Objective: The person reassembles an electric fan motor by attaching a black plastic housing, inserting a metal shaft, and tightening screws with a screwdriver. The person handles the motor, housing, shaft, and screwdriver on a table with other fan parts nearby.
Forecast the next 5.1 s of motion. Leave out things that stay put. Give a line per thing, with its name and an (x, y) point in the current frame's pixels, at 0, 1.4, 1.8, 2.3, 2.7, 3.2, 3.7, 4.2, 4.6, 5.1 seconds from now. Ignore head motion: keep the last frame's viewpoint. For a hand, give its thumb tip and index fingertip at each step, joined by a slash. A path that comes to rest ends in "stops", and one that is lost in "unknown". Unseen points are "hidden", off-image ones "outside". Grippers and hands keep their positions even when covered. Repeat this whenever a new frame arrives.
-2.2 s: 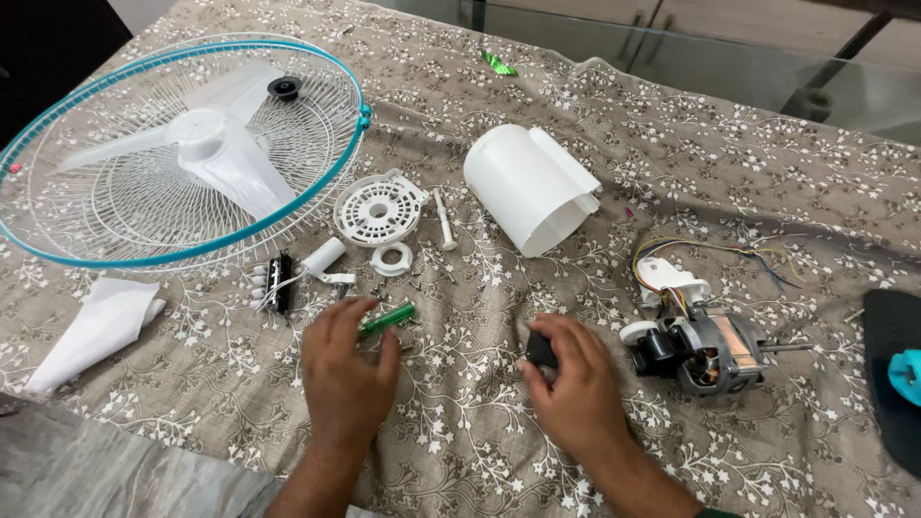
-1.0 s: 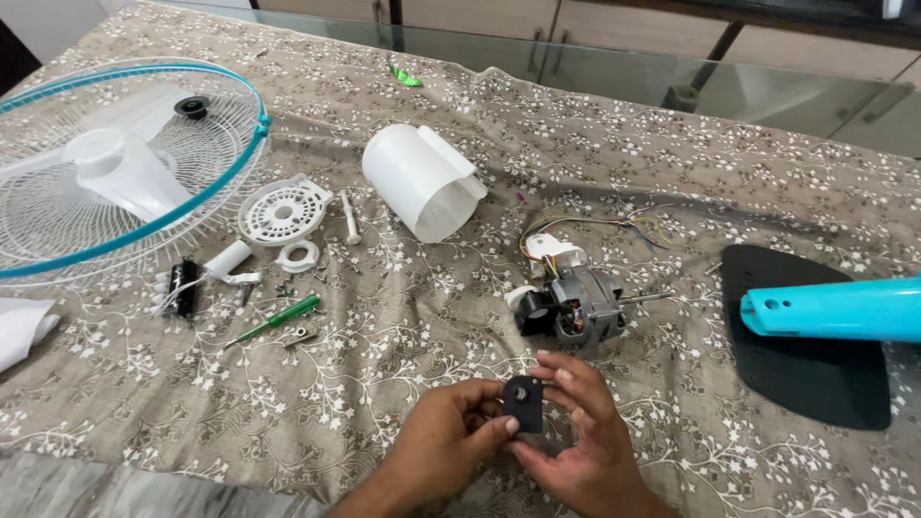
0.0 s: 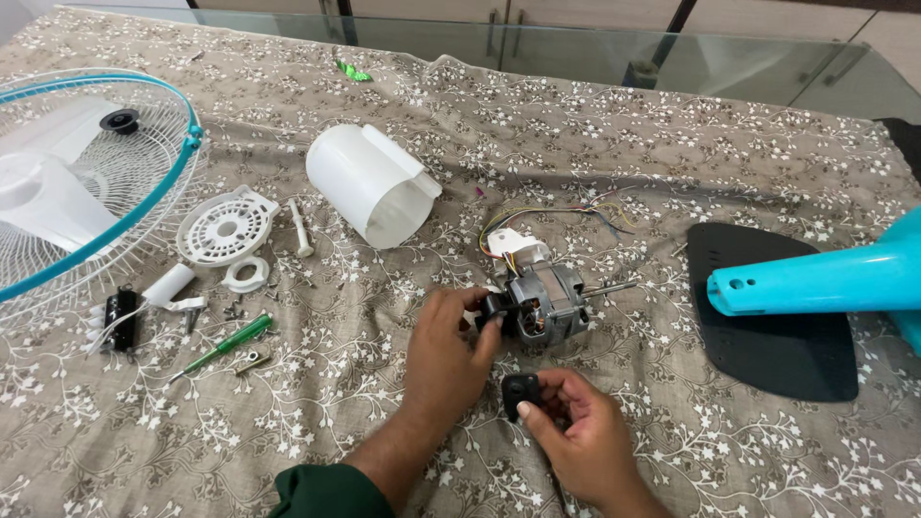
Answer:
small black plastic gearbox cover: (520, 394) (525, 370) (506, 334) (510, 345) (478, 345) (351, 358) (350, 366) stops
left hand: (496, 323)/(482, 294) (465, 329)/(464, 290) (473, 329)/(468, 305) (498, 357)/(483, 337) (463, 348)/(451, 338) (340, 359)/(321, 346) (188, 375)/(162, 363) (79, 410)/(36, 393) outside outside
right hand: (525, 409)/(529, 387) (528, 389)/(530, 364) (514, 357)/(530, 322) (519, 367)/(525, 342) (537, 362)/(545, 345) (590, 342)/(615, 321) (456, 393)/(465, 369) (310, 404)/(293, 352) (303, 395)/(297, 347) (303, 392)/(304, 345)

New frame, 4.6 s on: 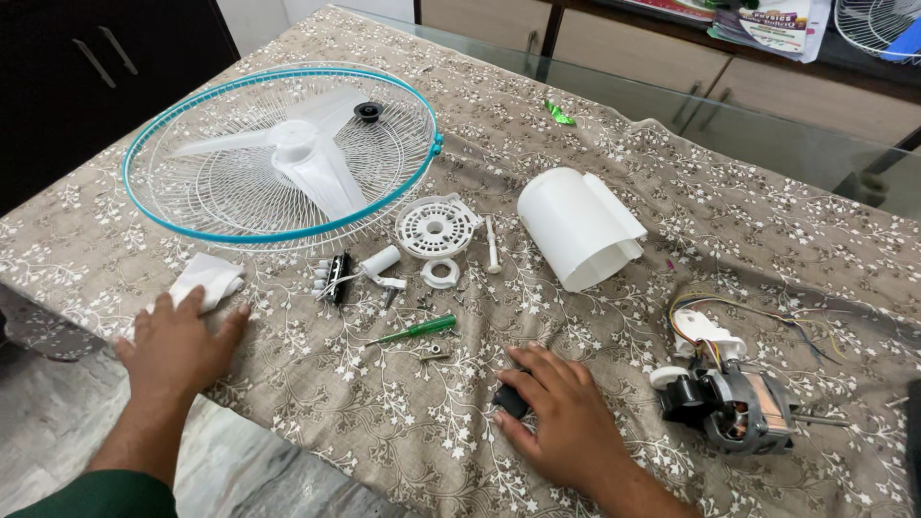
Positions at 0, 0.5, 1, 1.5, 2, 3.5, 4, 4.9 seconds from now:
thin metal pin: outside outside outside outside outside outside (897, 392) (901, 432)
left hand: (244, 313)/(198, 292) (210, 231)/(214, 246) (260, 247)/(210, 262) (587, 365)/(588, 356) (617, 391)/(611, 366) (618, 390)/(610, 369) stops
right hand: (501, 417)/(505, 371) (501, 414)/(510, 370) (512, 417)/(518, 373) (894, 452)/outside outside outside outside/(917, 393) (910, 446)/(913, 430)

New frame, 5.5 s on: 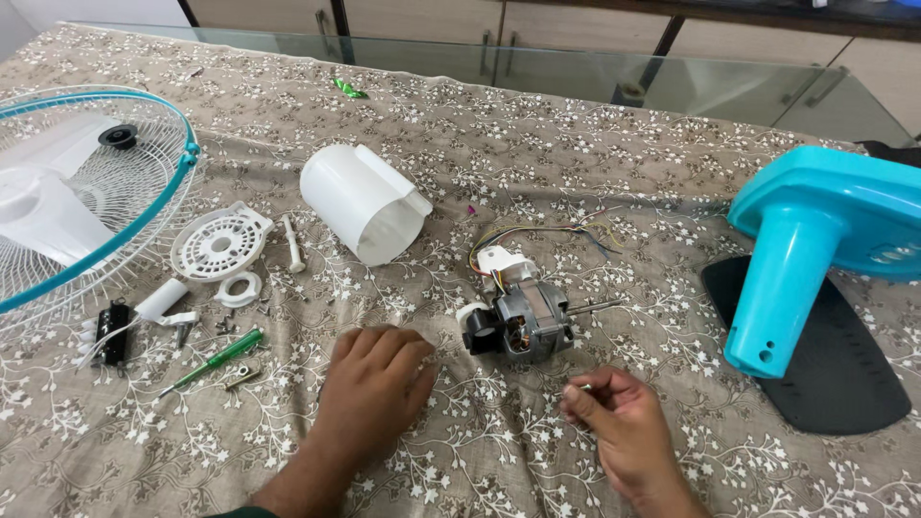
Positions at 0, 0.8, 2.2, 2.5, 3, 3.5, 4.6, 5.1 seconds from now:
thin metal pin: (578, 388) (538, 425) (514, 392) (514, 398) (518, 404) (518, 405) (512, 408) (522, 407)
left hand: (434, 368)/(426, 351) (541, 444)/(528, 433) (508, 403)/(504, 391) (517, 419)/(498, 373) (516, 414)/(505, 406) (515, 407)/(498, 414) (517, 422)/(501, 412) (517, 412)/(494, 428)
right hand: (573, 394)/(575, 389) (546, 427)/(547, 417) (527, 400)/(522, 389) (535, 407)/(533, 392) (532, 417)/(534, 406) (534, 416)/(537, 406) stops

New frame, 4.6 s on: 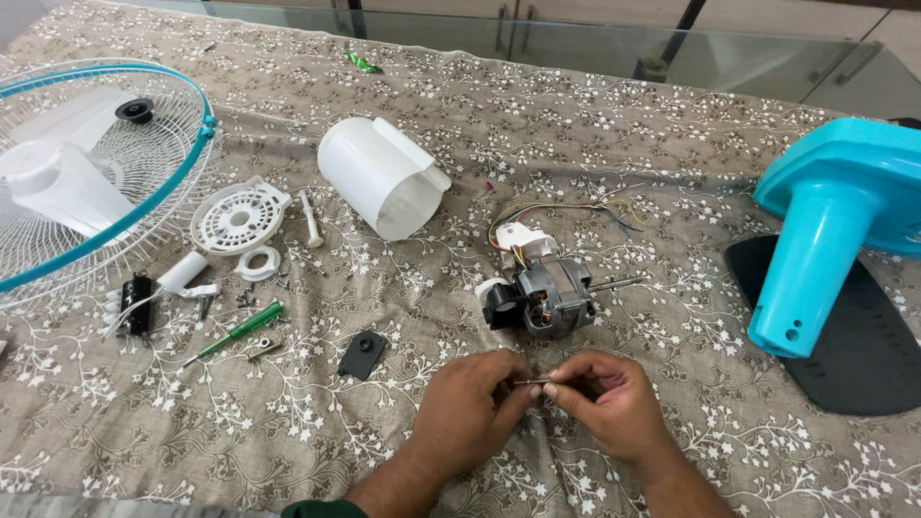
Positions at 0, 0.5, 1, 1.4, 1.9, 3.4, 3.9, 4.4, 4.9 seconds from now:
thin metal pin: (530, 381) (539, 380) (533, 379) (531, 381) (535, 377) (531, 379) (546, 377) stops
left hand: (537, 393)/(519, 384) (535, 385)/(512, 400) (533, 394)/(526, 381) (529, 392)/(522, 379) (527, 388)/(518, 371) (528, 391)/(523, 376) (538, 389)/(535, 371) (543, 392)/(541, 377) (539, 388)/(532, 377)
right hand: (554, 392)/(556, 381) (554, 394)/(559, 383) (556, 384)/(547, 377) (552, 383)/(542, 382) (553, 378)/(543, 390) (545, 386)/(539, 382) (563, 377)/(552, 384) (564, 384)/(559, 375) (569, 390)/(577, 376)

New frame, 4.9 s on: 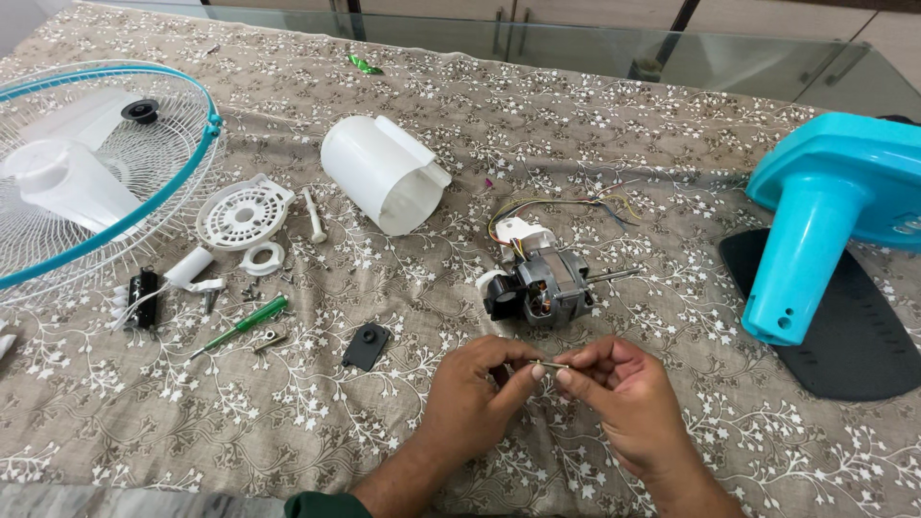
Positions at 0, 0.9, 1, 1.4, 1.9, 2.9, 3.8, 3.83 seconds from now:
thin metal pin: (551, 364) (549, 365) (550, 367) (548, 369) (540, 381) (530, 387) (487, 340) (488, 339)
left hand: (538, 372)/(531, 361) (535, 373)/(536, 360) (536, 373)/(535, 360) (531, 372)/(523, 366) (525, 372)/(513, 379) (517, 367)/(503, 396) (471, 333)/(464, 353) (471, 333)/(464, 352)
right hand: (567, 376)/(575, 362) (569, 368)/(569, 351) (568, 364)/(568, 352) (561, 383)/(577, 360) (557, 381)/(552, 366) (546, 405)/(553, 394) (629, 270)/(623, 271) (629, 269)/(623, 272)

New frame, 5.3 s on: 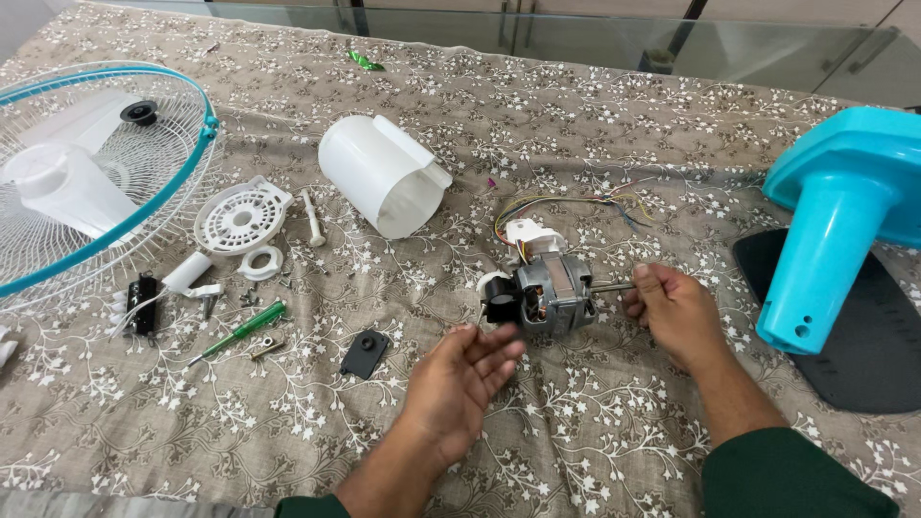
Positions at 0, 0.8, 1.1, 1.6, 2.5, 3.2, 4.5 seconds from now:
thin metal pin: (479, 319) (468, 314) (462, 308) (458, 310) (472, 320) (461, 326) (544, 381)
small white plastic gear: hidden hidden hidden hidden (503, 328) (473, 345) (391, 329)
left hand: (467, 328)/(486, 334) (458, 323)/(477, 332) (456, 318)/(475, 323) (451, 316)/(472, 320) (470, 333)/(488, 334) (452, 324)/(476, 332) (538, 403)/(530, 404)
right hand: (637, 269)/(626, 290) (637, 272)/(627, 293) (635, 274)/(625, 293) (635, 277)/(625, 294) (638, 278)/(627, 295) (631, 289)/(623, 299) (588, 356)/(579, 350)

